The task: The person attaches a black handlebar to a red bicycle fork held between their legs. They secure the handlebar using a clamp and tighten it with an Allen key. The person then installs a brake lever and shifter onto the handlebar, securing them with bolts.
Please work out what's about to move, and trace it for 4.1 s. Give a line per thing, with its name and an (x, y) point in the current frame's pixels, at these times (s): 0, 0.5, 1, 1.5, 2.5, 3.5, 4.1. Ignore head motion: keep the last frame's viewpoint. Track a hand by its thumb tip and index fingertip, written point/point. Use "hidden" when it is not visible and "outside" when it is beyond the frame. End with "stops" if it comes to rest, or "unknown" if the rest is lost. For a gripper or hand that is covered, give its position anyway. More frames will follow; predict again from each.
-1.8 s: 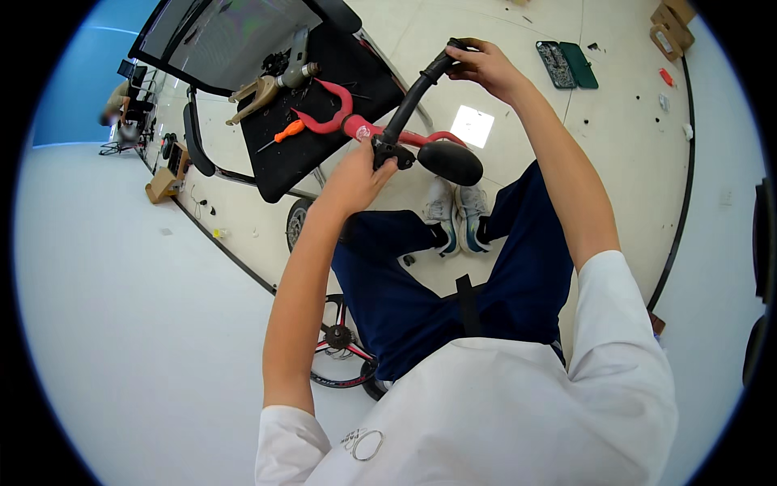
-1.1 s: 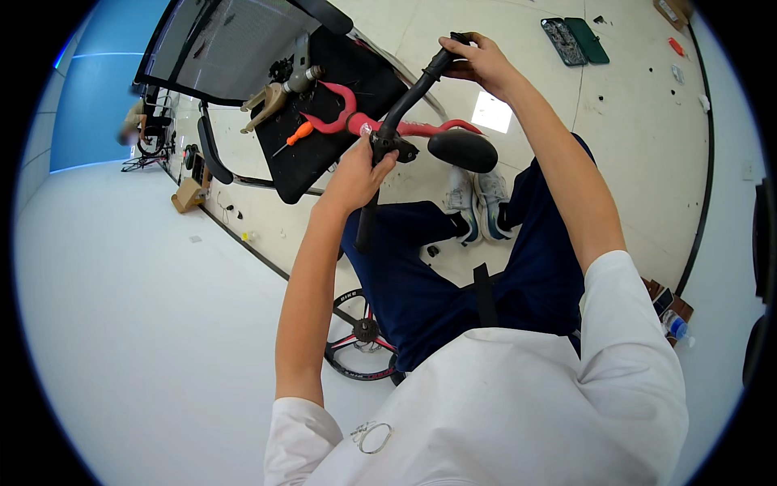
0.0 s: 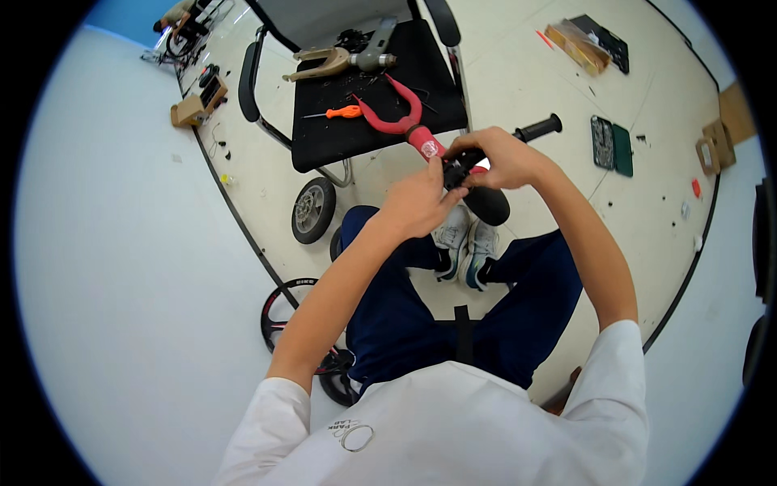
black handlebar: (456, 170) (466, 174) (490, 166) (495, 160) (481, 163) (485, 162) (490, 158)
red bicycle frame with fork: (424, 142) (423, 146) (442, 148) (442, 141) stops
small dark bolt: hidden hidden hidden (436, 73) (489, 170) (484, 165) (494, 156)
left hand: (461, 193)/(435, 165) (469, 192)/(452, 178) (491, 205)/(484, 183) (497, 181)/(480, 166) (481, 183)/(463, 174) (487, 186)/(471, 174) (490, 184)/(473, 174)
right hand: (471, 183)/(448, 159) (459, 151)/(442, 128) (392, 81)/(389, 80) (446, 76)/(445, 67) (503, 175)/(494, 164) (489, 169)/(499, 161) (511, 163)/(497, 150)

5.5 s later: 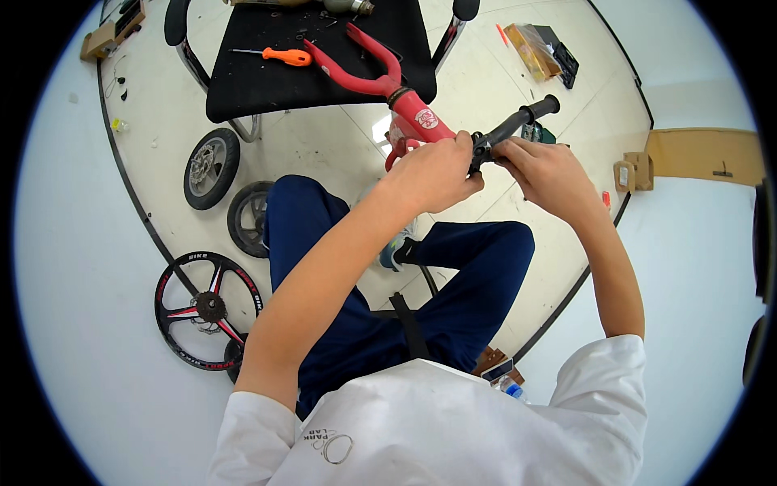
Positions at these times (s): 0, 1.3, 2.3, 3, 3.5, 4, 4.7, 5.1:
black handlebar: (478, 149) (482, 151) (490, 162) (488, 148) (482, 148) (480, 148) (485, 147) (490, 149)
small dark bolt: hidden hidden hidden (498, 120) (493, 157) hidden hidden hidden
left hand: (471, 179)/(453, 160) (480, 179)/(460, 162) (482, 193)/(470, 172) (485, 172)/(463, 156) (481, 168)/(455, 161) (473, 172)/(451, 159) (479, 173)/(458, 157) (484, 175)/(465, 158)
right hand: (508, 166)/(502, 154) (506, 169)/(495, 164) (366, 50)/(361, 44) (508, 120)/(506, 113) (507, 165)/(501, 153) (498, 168)/(497, 155) (501, 164)/(505, 153) (500, 161)/(510, 158)

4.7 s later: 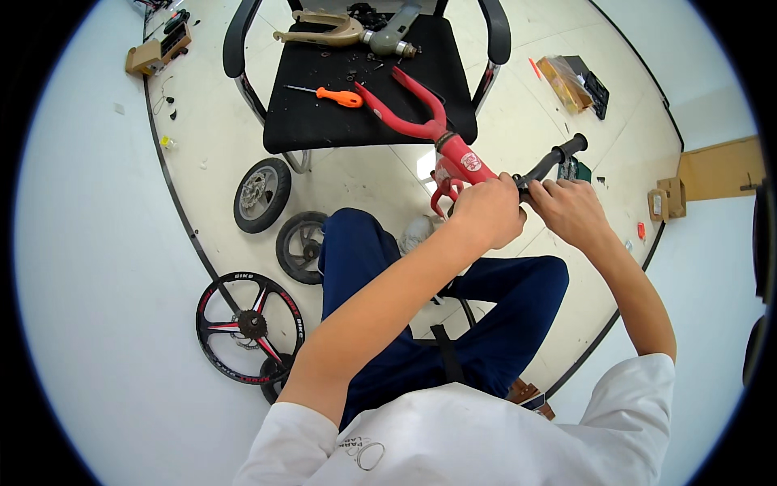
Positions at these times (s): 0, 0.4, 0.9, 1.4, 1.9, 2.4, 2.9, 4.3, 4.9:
left hand: (515, 211)/(497, 196) (520, 212)/(503, 197) (523, 218)/(513, 208) (523, 219)/(505, 198) (519, 208)/(497, 198) (521, 206)/(495, 201) (521, 207)/(498, 201) (514, 197)/(525, 188) (523, 167)/(526, 164)
right hand: (535, 202)/(539, 191) (534, 199)/(544, 196) (389, 68)/(390, 67) (417, 65)/(412, 57) (530, 176)/(529, 170) (518, 177)/(525, 175) (519, 185)/(520, 175) (420, 57)/(414, 49) (532, 209)/(530, 197)

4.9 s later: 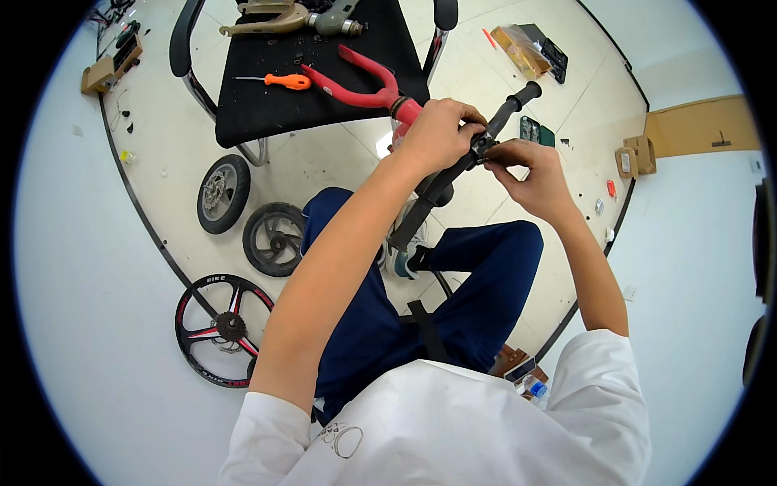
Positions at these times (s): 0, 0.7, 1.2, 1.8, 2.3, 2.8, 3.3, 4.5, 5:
black handlebar: (477, 147) (475, 147) (476, 146) (486, 142) (488, 138) (487, 133) (483, 134) (493, 132) (502, 132)
left hand: (479, 128)/(482, 125) (481, 120)/(475, 115) (485, 121)/(477, 113) (494, 125)/(486, 117) (489, 119)/(484, 114) (494, 118)/(480, 114) (481, 121)/(487, 115) (494, 118)/(492, 113) (498, 118)/(494, 113)
right hand: (493, 168)/(489, 156) (480, 155)/(491, 152) (491, 163)/(487, 147) (485, 152)/(494, 144) (490, 154)/(495, 139) (484, 149)/(492, 144) (478, 152)/(492, 145) (492, 144)/(502, 139) (499, 146)/(512, 151)

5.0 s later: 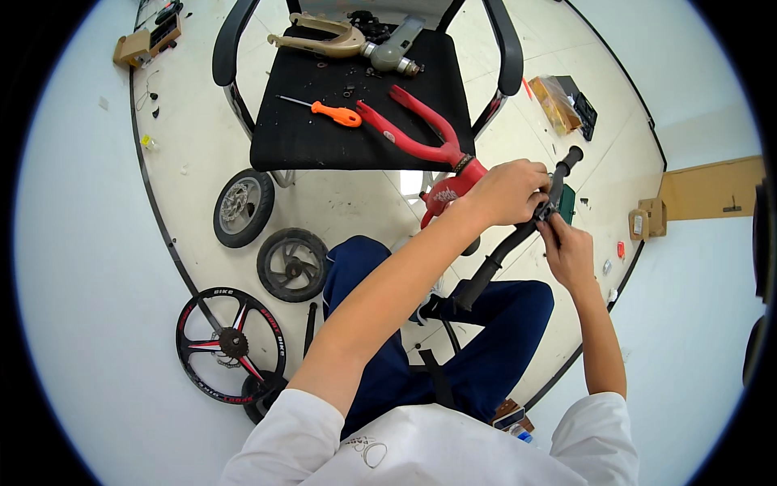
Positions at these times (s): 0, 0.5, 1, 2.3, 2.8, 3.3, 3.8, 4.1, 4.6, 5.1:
black handlebar: (544, 213) (547, 231) (535, 236) (540, 213) (532, 217) (529, 220) stops
red bicycle frame with fork: (471, 173) (480, 184) (447, 181) (482, 176) (480, 175) (476, 176) stops
left hand: (544, 199)/(541, 193) (547, 218)/(552, 209) (547, 217)/(551, 211) (529, 209)/(530, 202) (525, 209)/(527, 202) (520, 213)/(524, 203) stops
right hand: (539, 225)/(549, 231) (417, 81)/(428, 80) (378, 88)/(380, 81) (550, 206)/(547, 201) (540, 206)/(547, 205) (537, 216)/(536, 204) (536, 205)/(538, 196) (536, 206)/(539, 196) (538, 213)/(537, 204) (526, 213)/(534, 205)

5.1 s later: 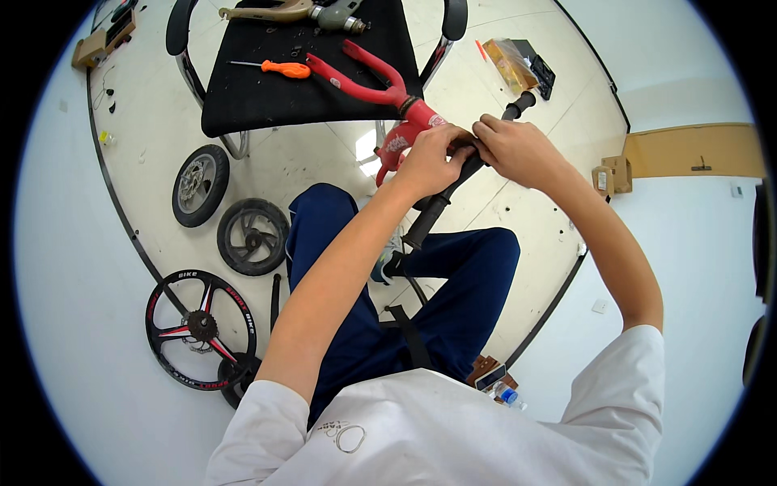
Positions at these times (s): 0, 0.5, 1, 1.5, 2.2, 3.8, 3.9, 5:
black handlebar: (477, 157) (498, 146) (496, 147) (489, 156) (484, 154) (491, 151) (491, 151) (474, 153)
black Allen key: hidden hidden hidden hidden (405, 55) (459, 47) (442, 47) (326, 39)
left hand: (471, 149)/(471, 140) (485, 143)/(487, 139) (482, 147)/(484, 141) (480, 163)/(480, 154) (472, 158)/(468, 148) (481, 153)/(482, 134) (482, 155)/(483, 136) (469, 161)/(471, 141)
right hand: (477, 147)/(485, 139) (509, 151)/(512, 146) (508, 131)/(521, 138) (404, 77)/(387, 66) (427, 59)/(428, 52) (490, 55)/(490, 56) (466, 49)/(467, 48) (427, 52)/(428, 45)

